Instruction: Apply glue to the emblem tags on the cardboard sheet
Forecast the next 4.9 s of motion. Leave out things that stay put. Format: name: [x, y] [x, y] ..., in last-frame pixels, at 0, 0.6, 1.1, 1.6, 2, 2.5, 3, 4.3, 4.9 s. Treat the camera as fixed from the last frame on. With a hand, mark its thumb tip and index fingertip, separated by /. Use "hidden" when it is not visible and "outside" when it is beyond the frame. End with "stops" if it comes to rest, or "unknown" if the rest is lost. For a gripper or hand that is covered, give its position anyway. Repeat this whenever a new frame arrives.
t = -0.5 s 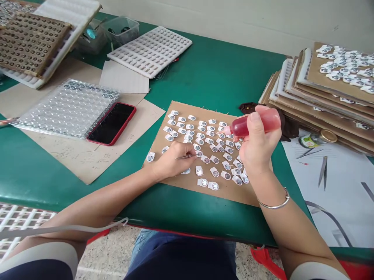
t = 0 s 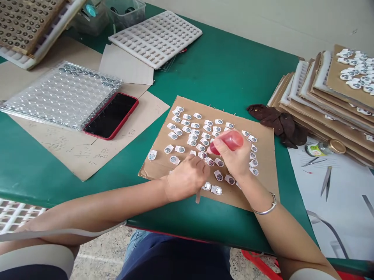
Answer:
red glue squeeze bottle: [227, 143] [221, 146] [221, 146] [223, 144] [224, 144] [224, 145] [243, 153] [231, 161] [231, 162]
metal tweezers: [199, 191] [200, 195] [200, 195] [200, 195] [199, 194] [199, 193] [192, 165] stops
left hand: [200, 171]/[201, 176] [205, 172]/[202, 178] [205, 171]/[201, 179] [204, 172]/[202, 178] [203, 172]/[201, 178] [201, 171]/[201, 177] [197, 162]/[195, 170] stops
right hand: [214, 140]/[219, 139] [208, 144]/[215, 144] [208, 144]/[215, 142] [210, 142]/[216, 141] [211, 141]/[217, 141] [210, 144]/[218, 142] [228, 151]/[236, 144] [220, 159]/[226, 152] [220, 161]/[225, 155]

